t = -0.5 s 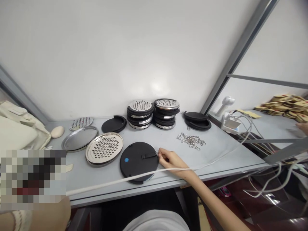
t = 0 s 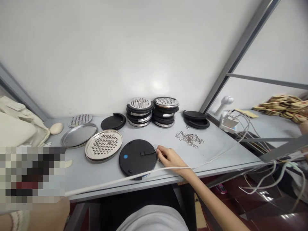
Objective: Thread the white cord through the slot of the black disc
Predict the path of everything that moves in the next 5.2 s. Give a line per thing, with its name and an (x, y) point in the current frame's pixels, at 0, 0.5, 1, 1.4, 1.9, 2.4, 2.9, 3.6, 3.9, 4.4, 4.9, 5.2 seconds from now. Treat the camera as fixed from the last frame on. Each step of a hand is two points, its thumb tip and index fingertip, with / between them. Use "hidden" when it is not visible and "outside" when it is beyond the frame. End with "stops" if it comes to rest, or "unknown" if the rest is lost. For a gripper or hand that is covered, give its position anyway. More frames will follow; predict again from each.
right hand: (157, 151)/(162, 158) (155, 148)/(161, 156) (155, 148)/(160, 156) (156, 149)/(158, 157) (156, 149)/(157, 157) (157, 150)/(154, 155) stops

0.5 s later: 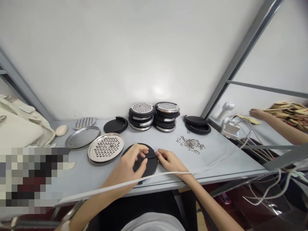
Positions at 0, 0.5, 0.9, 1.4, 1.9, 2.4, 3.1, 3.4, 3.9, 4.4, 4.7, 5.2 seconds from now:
right hand: (157, 153)/(162, 161) (156, 152)/(161, 161) (157, 153)/(159, 161) (158, 154)/(159, 161) (158, 154)/(155, 159) (158, 155)/(156, 159) (159, 153)/(156, 159) (158, 153)/(155, 158) (159, 154)/(155, 158) (158, 153)/(154, 158) (159, 154)/(155, 158) (158, 154)/(157, 160)

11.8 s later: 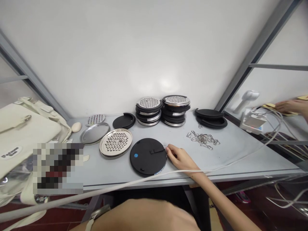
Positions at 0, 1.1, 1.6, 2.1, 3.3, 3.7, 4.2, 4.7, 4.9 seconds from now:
left hand: outside (160, 170)/(163, 154) stops
right hand: (167, 148)/(170, 156) (166, 149)/(169, 157) (165, 150)/(171, 158) (165, 149)/(170, 158) (167, 149)/(166, 151) (166, 149)/(171, 155) (168, 148)/(168, 150) (167, 149)/(164, 147) (167, 150)/(164, 148)

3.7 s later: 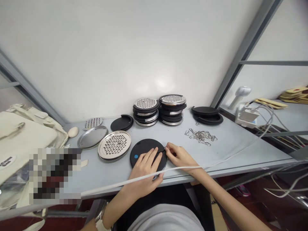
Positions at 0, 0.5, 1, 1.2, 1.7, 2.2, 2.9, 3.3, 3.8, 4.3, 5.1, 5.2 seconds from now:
right hand: (166, 148)/(170, 155) (167, 147)/(167, 149) (166, 148)/(164, 146) (166, 149)/(163, 148) (167, 148)/(164, 147) (167, 146)/(168, 151) (166, 151)/(162, 146) (165, 151)/(163, 148) (165, 151)/(164, 148) (165, 151)/(164, 149) (167, 146)/(168, 150) (167, 146)/(169, 150)

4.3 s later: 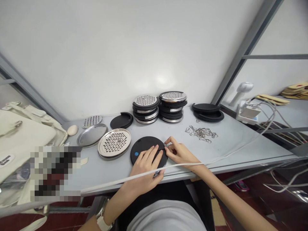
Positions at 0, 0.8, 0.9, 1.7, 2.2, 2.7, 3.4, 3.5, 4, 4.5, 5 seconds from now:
small metal hook: (166, 144) (166, 143) (166, 143) (166, 143) (167, 143) (166, 143) (171, 139) (171, 139) (166, 143) (164, 143) (166, 142)
right hand: (165, 149)/(165, 146) (167, 144)/(169, 147) (167, 144)/(169, 147) (167, 144)/(169, 147) (168, 143)/(169, 146) (168, 143)/(168, 144) (171, 140)/(171, 141) (171, 140)/(170, 141) (167, 143)/(169, 146) (165, 144)/(165, 144) (167, 143)/(168, 145)

